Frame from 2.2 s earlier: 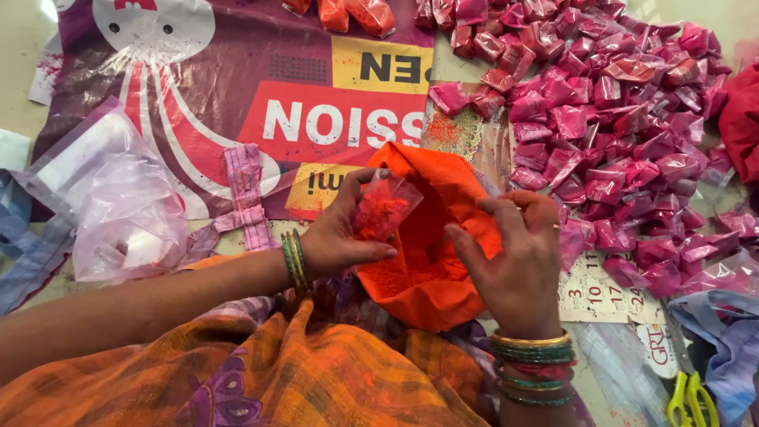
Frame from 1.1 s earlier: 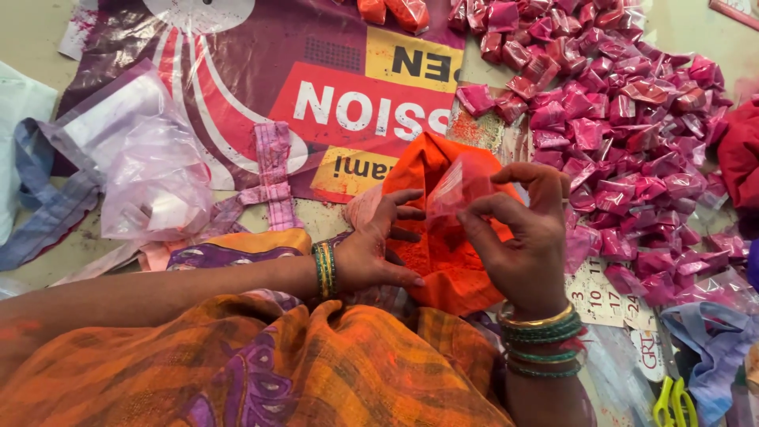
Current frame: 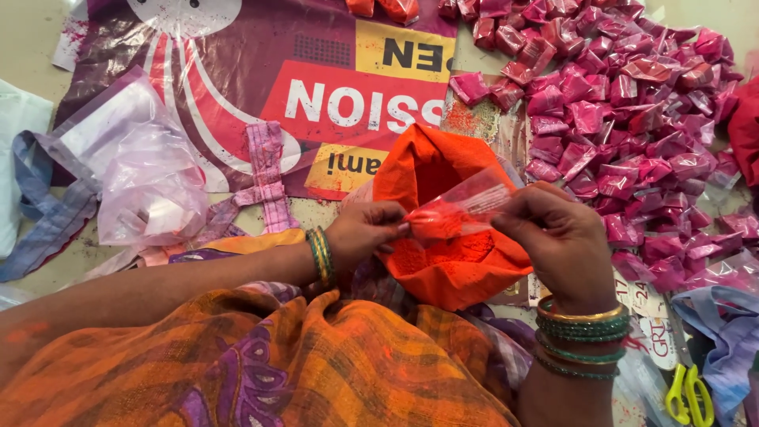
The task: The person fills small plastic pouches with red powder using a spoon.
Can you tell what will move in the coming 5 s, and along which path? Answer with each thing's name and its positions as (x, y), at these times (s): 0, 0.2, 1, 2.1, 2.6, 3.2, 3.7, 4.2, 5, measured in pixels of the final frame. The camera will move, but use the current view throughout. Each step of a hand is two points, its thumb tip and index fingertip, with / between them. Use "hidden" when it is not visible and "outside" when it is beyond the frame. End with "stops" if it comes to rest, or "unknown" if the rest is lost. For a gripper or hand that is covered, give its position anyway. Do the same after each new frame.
small clear plastic pouch of red powder: (457, 210) (451, 209) (442, 234) (398, 201) (397, 198) (376, 191) (377, 187) (397, 202) (416, 213)
small metal spoon: hidden hidden hidden (482, 201) (466, 215) (452, 228) (468, 202) (498, 194) (446, 227)
left hand: (405, 229)/(413, 228) (401, 217)/(407, 222) (405, 236)/(407, 249) (398, 250)/(411, 209) (353, 165)/(437, 194) (334, 166)/(413, 178) (388, 225)/(398, 188) (400, 249)/(408, 208) (402, 264)/(424, 208)
right hand: (498, 223)/(499, 218) (490, 227)/(495, 223) (474, 234)/(463, 215) (506, 194)/(508, 185) (488, 196)/(509, 195) (456, 207)/(468, 215) (469, 197)/(477, 202) (556, 195)/(560, 205) (477, 270)/(483, 267)

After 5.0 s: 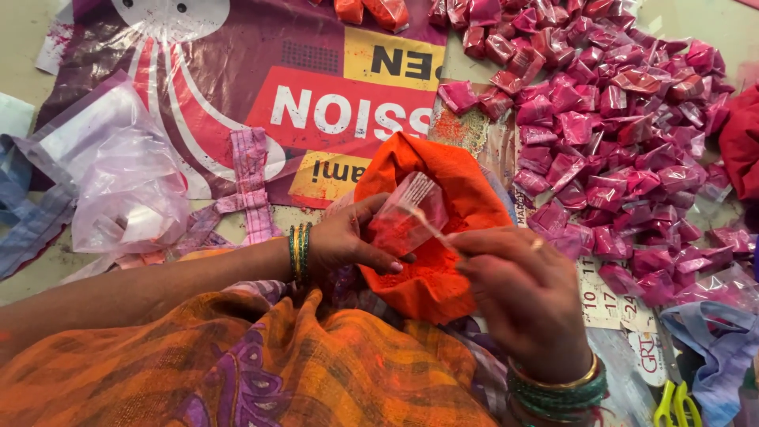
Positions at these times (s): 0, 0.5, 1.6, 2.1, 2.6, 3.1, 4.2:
small clear plastic pouch of red powder: (406, 216) (390, 194) (293, 132) (347, 27) stops
left hand: (392, 267)/(414, 211) (380, 196)/(403, 186) (288, 118)/(280, 117) (295, 58)/outside (241, 133)/(219, 100) (247, 132)/(234, 108) (335, 120)/(330, 102)
right hand: (465, 271)/(470, 268) (482, 221)/(494, 226) (484, 237)/(480, 223) (502, 226)/(501, 213) (590, 294)/(600, 289) (601, 320)/(622, 317) (633, 327)/(641, 329)

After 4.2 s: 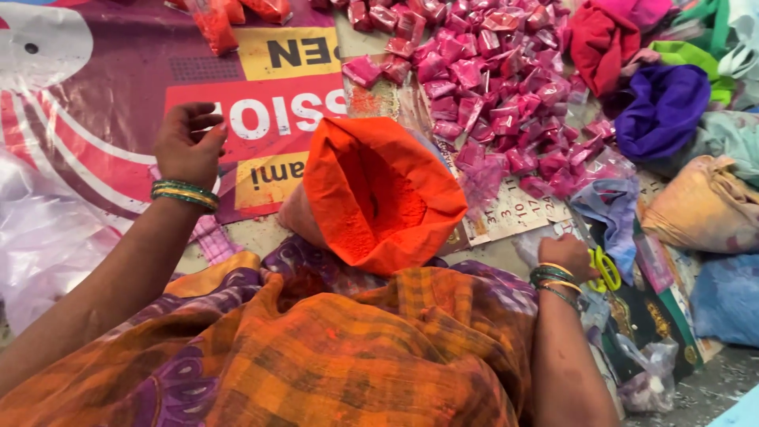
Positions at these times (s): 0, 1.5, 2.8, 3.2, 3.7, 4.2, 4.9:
small clear plastic pouch: hidden (297, 248) (319, 251) (298, 237) (304, 231) (298, 241) (271, 204)
left hand: (221, 125)/(209, 107) (301, 225)/(301, 229) (313, 283)/(327, 216) (303, 258)/(302, 215) (294, 253)/(300, 213) (299, 261)/(303, 219) (276, 232)/(292, 196)
right hand: (553, 243)/(560, 243) (311, 252)/(293, 229) (314, 284)/(291, 259) (336, 265)/(318, 223) (348, 269)/(353, 254) (321, 280)/(310, 256) (352, 194)/(351, 188)

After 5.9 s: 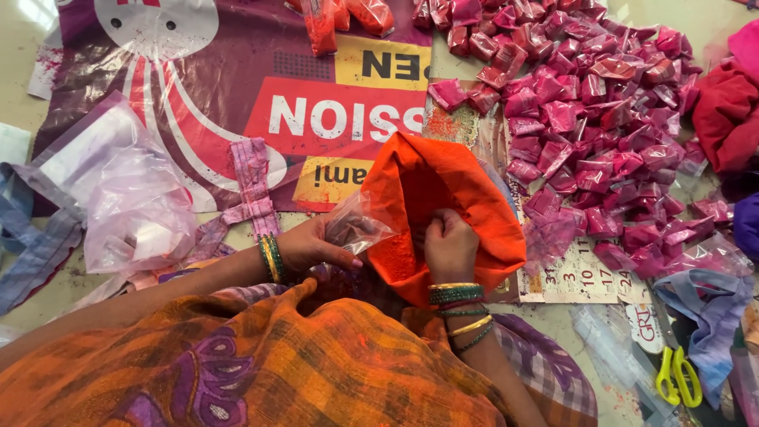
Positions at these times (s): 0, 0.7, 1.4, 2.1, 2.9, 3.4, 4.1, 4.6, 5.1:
small clear plastic pouch: (358, 224) (368, 222) (373, 229) (366, 222) (366, 230) (364, 227) (376, 223) (368, 223) (368, 227)
small metal spoon: (427, 228) (455, 209) (437, 221) (448, 233) (434, 214) (440, 208) (453, 215) (393, 234) (417, 223)
left hand: (355, 264)/(372, 232) (361, 260)/(382, 226) (360, 266)/(388, 227) (355, 263)/(375, 233) (355, 270)/(377, 238) (358, 268)/(374, 242) (363, 263)/(388, 227) (360, 263)/(389, 216) (356, 266)/(376, 237)
right hand: (435, 219)/(436, 213) (483, 219)/(479, 211) (477, 227)/(469, 216) (452, 228)/(451, 225) (442, 207)/(438, 203) (451, 208)/(445, 200) (500, 226)/(490, 215) (427, 263)/(402, 247) (453, 221)/(452, 214)

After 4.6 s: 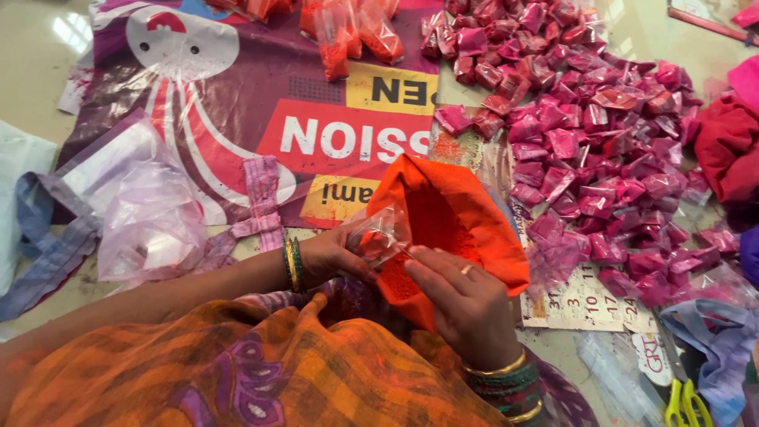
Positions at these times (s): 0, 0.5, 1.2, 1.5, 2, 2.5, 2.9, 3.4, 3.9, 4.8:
small clear plastic pouch: (378, 237) (378, 241) (370, 235) (374, 235) (377, 235) (373, 231) (355, 219) (362, 224) (377, 224) (377, 229)
small metal spoon: (404, 249) (426, 239) (446, 229) (450, 230) (428, 236) (446, 214) (446, 237) (446, 229) (457, 222) (460, 213)
left hand: (369, 276)/(399, 231) (365, 279)/(385, 251) (361, 271)/(383, 234) (367, 272)/(391, 229) (368, 275)/(397, 224) (365, 264)/(388, 221) (354, 249)/(365, 218) (360, 255)/(374, 218) (371, 259)/(391, 215) (375, 263)/(396, 220)
right hand: (436, 278)/(412, 262) (461, 238)/(460, 231) (458, 231)/(453, 220) (479, 241)/(473, 230) (472, 252)/(463, 234) (475, 255)/(466, 230) (452, 235)/(451, 227) (454, 231)/(449, 222) (492, 245)/(487, 233) (496, 256)/(481, 230)

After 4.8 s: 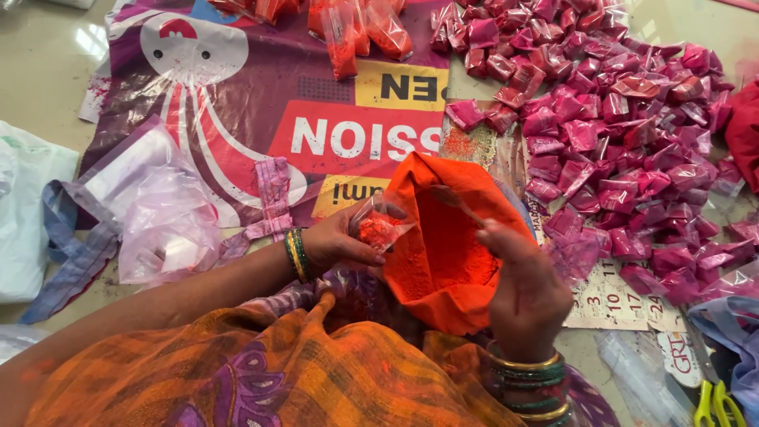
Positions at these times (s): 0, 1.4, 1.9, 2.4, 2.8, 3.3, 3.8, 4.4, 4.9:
small clear plastic pouch: (381, 225) (417, 247) (418, 248) (421, 255) (403, 250) (416, 247) (395, 236) (391, 233) (389, 231)
small metal spoon: (464, 209) hidden hidden hidden hidden hidden (471, 251) (472, 250) (479, 254)
left hand: (378, 260)/(400, 216) (388, 263)/(398, 239) (379, 243)/(397, 235) (385, 236)/(417, 235) (398, 261)/(415, 230) (408, 286)/(414, 224) (388, 278)/(400, 226) (383, 277)/(399, 244) (382, 274)/(397, 243)
right hand: (501, 253)/(486, 227) (442, 275)/(446, 271) (456, 259)/(444, 253) (446, 252)/(433, 245) (420, 247)/(416, 245) (456, 231)/(428, 238) (501, 243)/(500, 234) (490, 253)/(500, 239) (491, 251)/(499, 241)

